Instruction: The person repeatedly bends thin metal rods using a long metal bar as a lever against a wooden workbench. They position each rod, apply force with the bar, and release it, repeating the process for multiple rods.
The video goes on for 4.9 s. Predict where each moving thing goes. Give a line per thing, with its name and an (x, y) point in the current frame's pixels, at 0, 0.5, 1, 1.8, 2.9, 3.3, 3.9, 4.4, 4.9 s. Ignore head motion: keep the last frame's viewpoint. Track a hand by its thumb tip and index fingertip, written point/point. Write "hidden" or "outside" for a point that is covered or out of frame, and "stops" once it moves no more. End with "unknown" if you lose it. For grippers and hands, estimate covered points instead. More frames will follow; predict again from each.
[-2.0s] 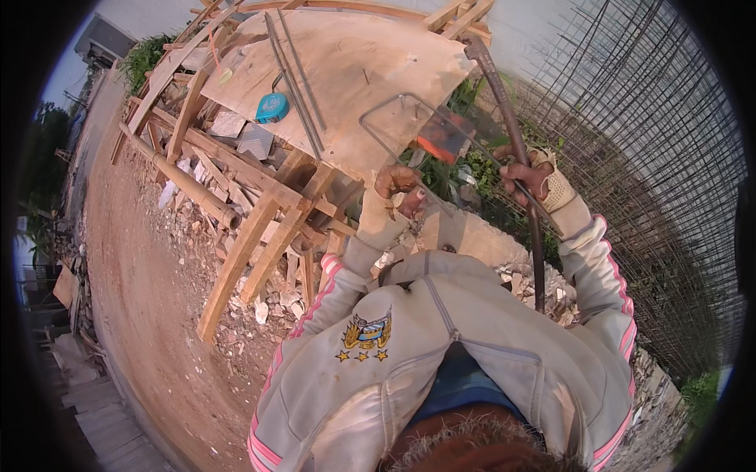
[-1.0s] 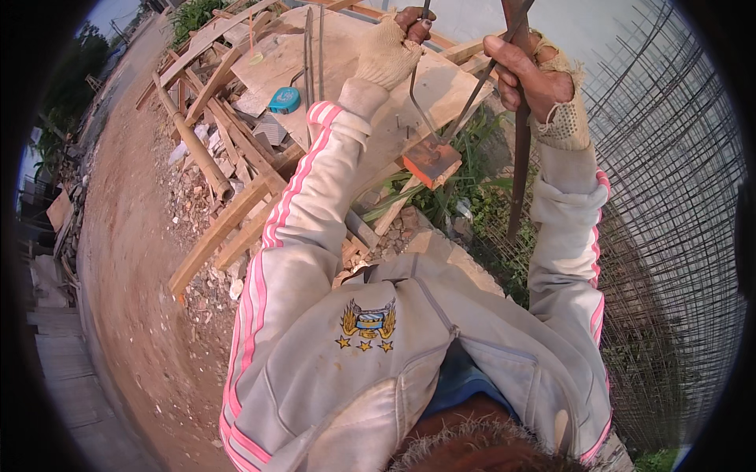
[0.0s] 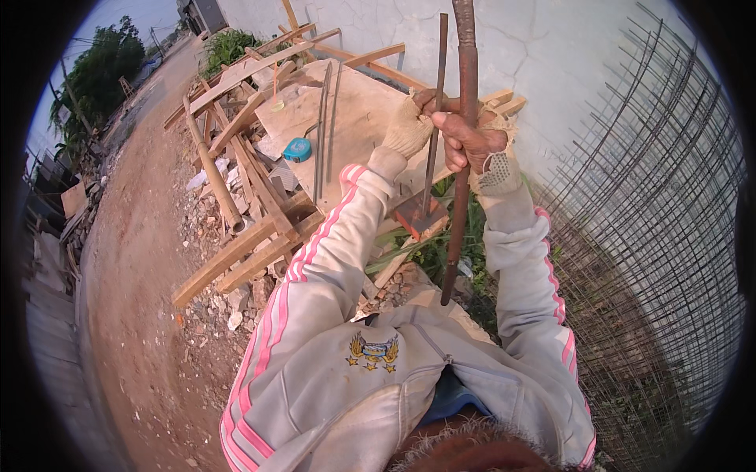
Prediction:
long rusty metal bending bar: (468, 124) (466, 123) (459, 135) (515, 141) (428, 97) (426, 98) (476, 86) (516, 124) (510, 216)
thin bent metal rod: (429, 183) (428, 184) (425, 201) (434, 182) (438, 170) (442, 179) (440, 194) (407, 151) (356, 139)
left hand: (438, 112)/(440, 103) (444, 113)/(442, 105) (442, 112)/(451, 117) (420, 93)/(420, 106) (389, 125)/(393, 128) (394, 128)/(398, 130) (394, 173)/(395, 170) (369, 165)/(377, 135) (343, 143)/(339, 123)
right hand: (433, 116)/(436, 122) (431, 120)/(438, 117) (426, 113)/(431, 111) (490, 136)/(496, 132) (397, 97)/(411, 100) (395, 97)/(408, 102) (451, 86)/(460, 93) (525, 143)/(528, 134) (488, 234)/(498, 236)

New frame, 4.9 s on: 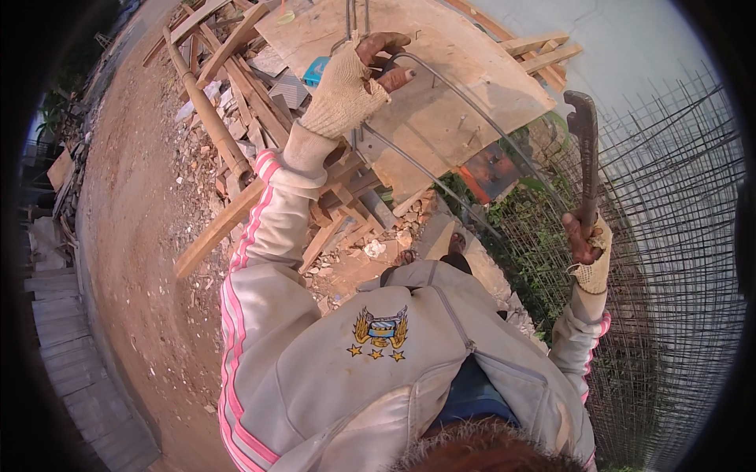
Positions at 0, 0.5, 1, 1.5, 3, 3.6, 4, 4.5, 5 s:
long rusty metal bending bar: (588, 201) (550, 233) (539, 223) (580, 241) (560, 215) (561, 216) (559, 224) (533, 264) (499, 279)
thin bent metal rod: (431, 73) (457, 93) (448, 96) (455, 94) (452, 93) (452, 92) (459, 100) (475, 119) (479, 122)
left hand: (413, 76)/(404, 46) (417, 103)/(421, 91) (408, 104)/(406, 89) (422, 101)/(420, 83) (417, 99)/(408, 83) (421, 100)/(412, 86) (427, 100)/(421, 86) (453, 108)/(451, 93) (462, 116)/(464, 97)
right hand: (564, 215)/(569, 216) (532, 231)/(537, 237) (521, 221)/(524, 227) (560, 240)/(567, 246) (565, 219)/(574, 224) (564, 218)/(571, 223) (556, 225)/(566, 228) (532, 263)/(532, 280) (497, 270)/(501, 296)

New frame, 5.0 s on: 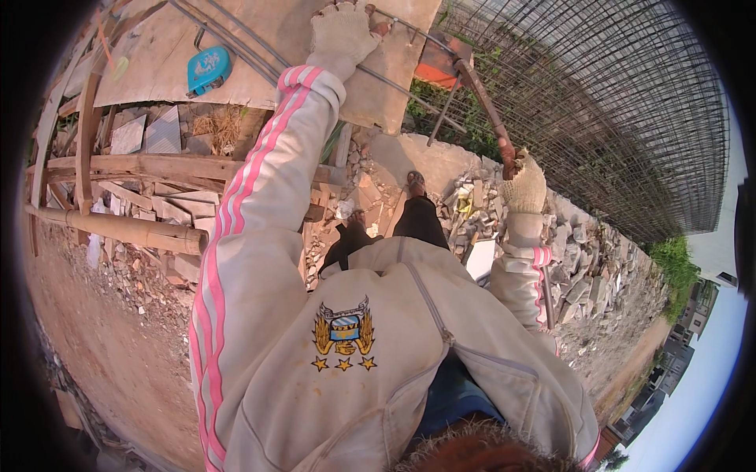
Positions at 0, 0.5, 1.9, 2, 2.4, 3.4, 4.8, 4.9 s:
long rusty metal bending bar: (506, 147) (516, 146) (517, 182) (517, 174) (476, 117) (498, 83) (553, 122) (552, 117)
thin bent metal rod: (396, 21) (399, 23) (391, 22) (391, 21) (385, 20) (378, 40) (380, 51) (375, 52)
left hand: (377, 25)/(365, 7) (376, 28)/(359, 7) (373, 18)/outside (369, 14)/outside (330, 19)/(321, 14) (299, 36)/(316, 18) (316, 31)/(302, 16) (313, 31)/(299, 19)
right hand: (503, 140)/(513, 161) (507, 147)/(511, 153) (507, 206)/(513, 210) (507, 201)/(514, 205) (453, 119)/(451, 131) (479, 63)/(483, 68) (555, 133)/(552, 140) (561, 129)/(563, 139)

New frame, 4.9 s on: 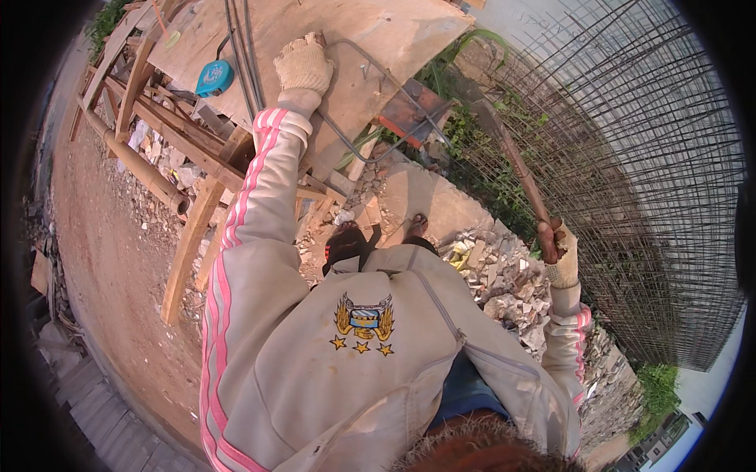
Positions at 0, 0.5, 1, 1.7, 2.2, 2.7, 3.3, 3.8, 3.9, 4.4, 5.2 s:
long rusty metal bending bar: (537, 206) (539, 151) (531, 140) (529, 161) (496, 238) (446, 266) (440, 294) (389, 317) (384, 321) (276, 287) (300, 320)
thin bent metal rod: (376, 88) (369, 90) (366, 94) (369, 94) (384, 91) (393, 85) (390, 83) (400, 85) (397, 86) (401, 86) (399, 78)
left hand: (321, 57)/(313, 42) (319, 56)/(308, 41) (319, 58)/(307, 42) (321, 56)/(308, 40) (339, 47)/(325, 31) (357, 47)/(342, 30) (354, 42)/(334, 27) (370, 52)/(349, 29) (373, 53)/(350, 29) (372, 64)/(359, 37) (353, 50)/(343, 30)
right hand: (540, 223)/(543, 234) (548, 159)/(561, 166) (544, 147)/(555, 150) (532, 168)/(543, 175) (494, 238)/(497, 253) (439, 267)/(449, 272) (425, 368)/(418, 378) (363, 381)/(355, 385) (359, 383)/(351, 385) (257, 311)/(260, 304) (276, 340)/(280, 341)

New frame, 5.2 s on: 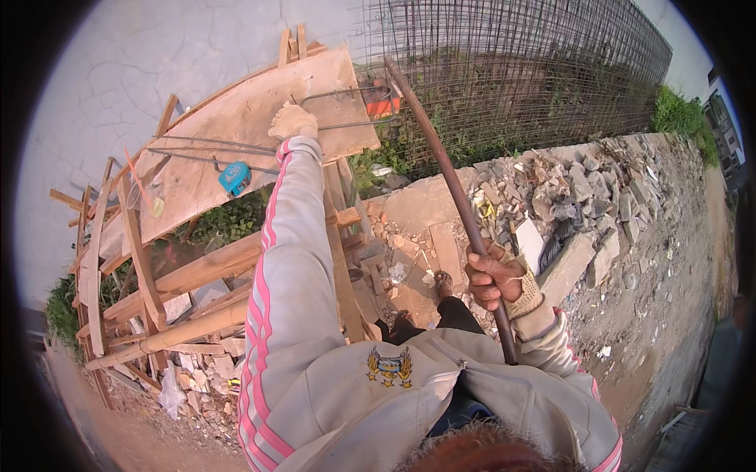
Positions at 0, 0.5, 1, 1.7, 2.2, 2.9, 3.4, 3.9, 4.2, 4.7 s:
long rusty metal bending bar: (463, 206) (528, 99) (492, 100) (489, 97) (469, 100) (457, 89) (454, 72) (436, 64) (430, 66) (428, 65)
thin bent metal rod: (345, 106) (345, 76) (385, 49) (359, 108) (357, 128) (355, 123) (357, 134) stops
left hand: (305, 114)/(287, 111) (309, 49)/(312, 52) (374, 39)/(362, 44) (362, 159)/(347, 158) (335, 124)/(327, 114) (333, 131)/(320, 123) stops
right hand: (470, 254)/(471, 255) (514, 161)/(518, 165) (496, 133)/(503, 140) (491, 128)/(494, 135) (486, 124)/(483, 129) (470, 96)/(467, 104) (459, 69)/(468, 72) (440, 62)/(449, 59) (437, 61)/(443, 59) (434, 60)/(441, 58)

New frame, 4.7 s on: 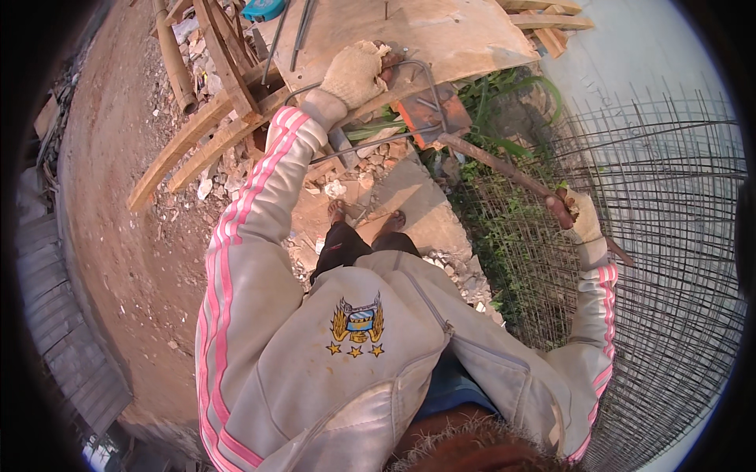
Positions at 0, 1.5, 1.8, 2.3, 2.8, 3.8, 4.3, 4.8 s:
long rusty metal bending bar: (541, 190) (426, 259) (395, 271) (390, 304) (375, 301) (321, 279) (252, 220) (232, 202)
thin bent metal rod: (387, 106) (415, 108) (422, 122) (429, 101) (385, 104) (393, 106) (381, 107) (383, 100)
left hand: (382, 75)/(384, 57) (419, 77)/(419, 55) (430, 80)/(429, 59) (430, 78)/(426, 49) (370, 153)/(375, 132) (375, 165)/(391, 131) (349, 168)/(370, 150) (343, 144)/(363, 133)
right hand: (548, 199)/(558, 210) (419, 263)/(420, 277) (386, 271)/(397, 282) (344, 379)/(336, 379) (326, 370)/(317, 371) (270, 341)/(259, 345) (214, 244)/(208, 248) (194, 210)/(193, 221)

